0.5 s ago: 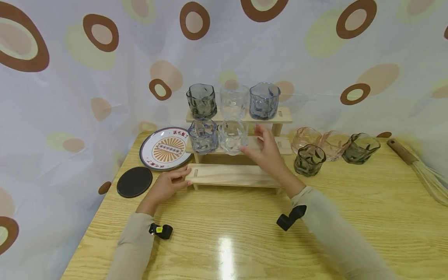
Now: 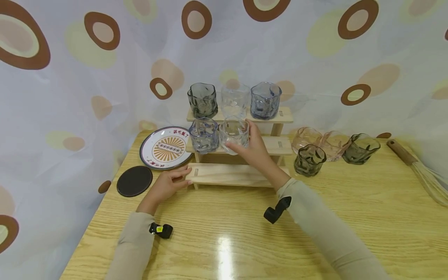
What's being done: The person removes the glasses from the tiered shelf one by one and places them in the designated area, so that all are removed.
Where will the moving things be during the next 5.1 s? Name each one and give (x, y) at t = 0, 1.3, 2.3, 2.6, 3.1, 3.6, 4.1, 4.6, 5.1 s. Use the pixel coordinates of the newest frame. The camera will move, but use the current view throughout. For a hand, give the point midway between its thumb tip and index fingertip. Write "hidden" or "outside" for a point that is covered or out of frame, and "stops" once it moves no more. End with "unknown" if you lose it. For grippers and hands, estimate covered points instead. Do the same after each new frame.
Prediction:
clear glass tumbler: (234, 137) (249, 146) (333, 152) (347, 157) (344, 163) (338, 164) (337, 163) stops
right hand: (241, 129) (255, 140) (336, 149) (347, 154) (348, 160) (343, 162) (342, 162) (356, 153) (333, 138)

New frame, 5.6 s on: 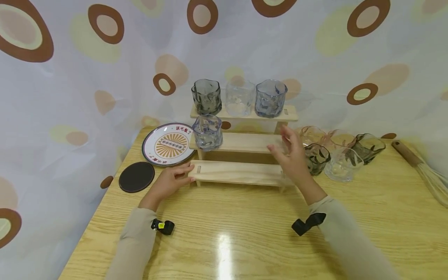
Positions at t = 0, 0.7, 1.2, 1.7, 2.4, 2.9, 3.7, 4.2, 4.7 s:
blue glass tumbler: (207, 133) (207, 133) (208, 132) (209, 134) (233, 138) (271, 139) (371, 148) (392, 164) (381, 172)
right hand: (278, 135) (225, 129) (216, 127) (215, 129) (240, 133) (278, 134) (376, 142) (395, 159) (383, 166)

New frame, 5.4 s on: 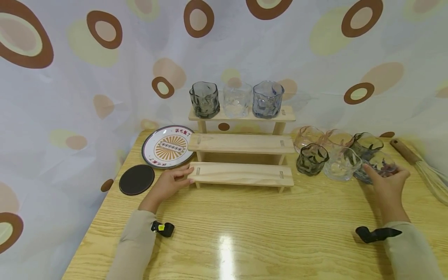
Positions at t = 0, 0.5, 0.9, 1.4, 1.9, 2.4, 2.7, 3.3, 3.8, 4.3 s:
blue glass tumbler: (267, 100) (267, 100) (267, 100) (267, 100) (267, 100) (267, 100) (268, 100) (268, 100) (287, 106) (323, 125)
right hand: (374, 164) (383, 161) (395, 146) (360, 119) (310, 93) (283, 88) (274, 91) (272, 92) (291, 98) (327, 117)

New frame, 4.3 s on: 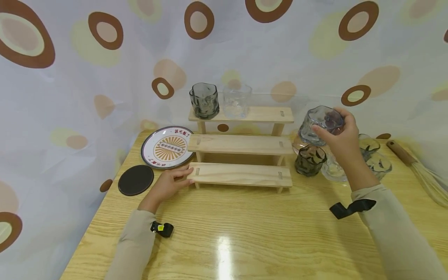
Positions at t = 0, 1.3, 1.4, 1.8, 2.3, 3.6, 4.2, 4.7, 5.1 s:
blue glass tumbler: (321, 126) (321, 183) (320, 182) (319, 182) stops
right hand: (324, 118) (324, 175) (323, 175) (320, 175) (323, 174) (290, 117) (254, 97) (241, 92) (245, 95)

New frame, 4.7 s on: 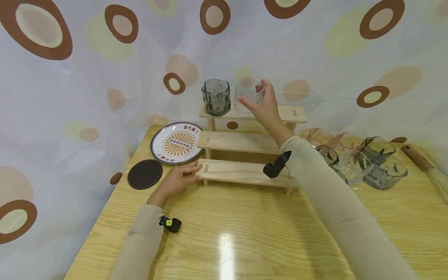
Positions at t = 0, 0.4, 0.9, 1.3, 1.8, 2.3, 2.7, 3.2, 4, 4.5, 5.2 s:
clear glass tumbler: (249, 97) (250, 102) (277, 116) (319, 138) (377, 161) (387, 185) (371, 192) (369, 190) stops
right hand: (254, 90) (257, 93) (281, 107) (323, 127) (379, 152) (386, 176) (372, 183) (369, 183) (381, 175) (349, 146) (273, 107)

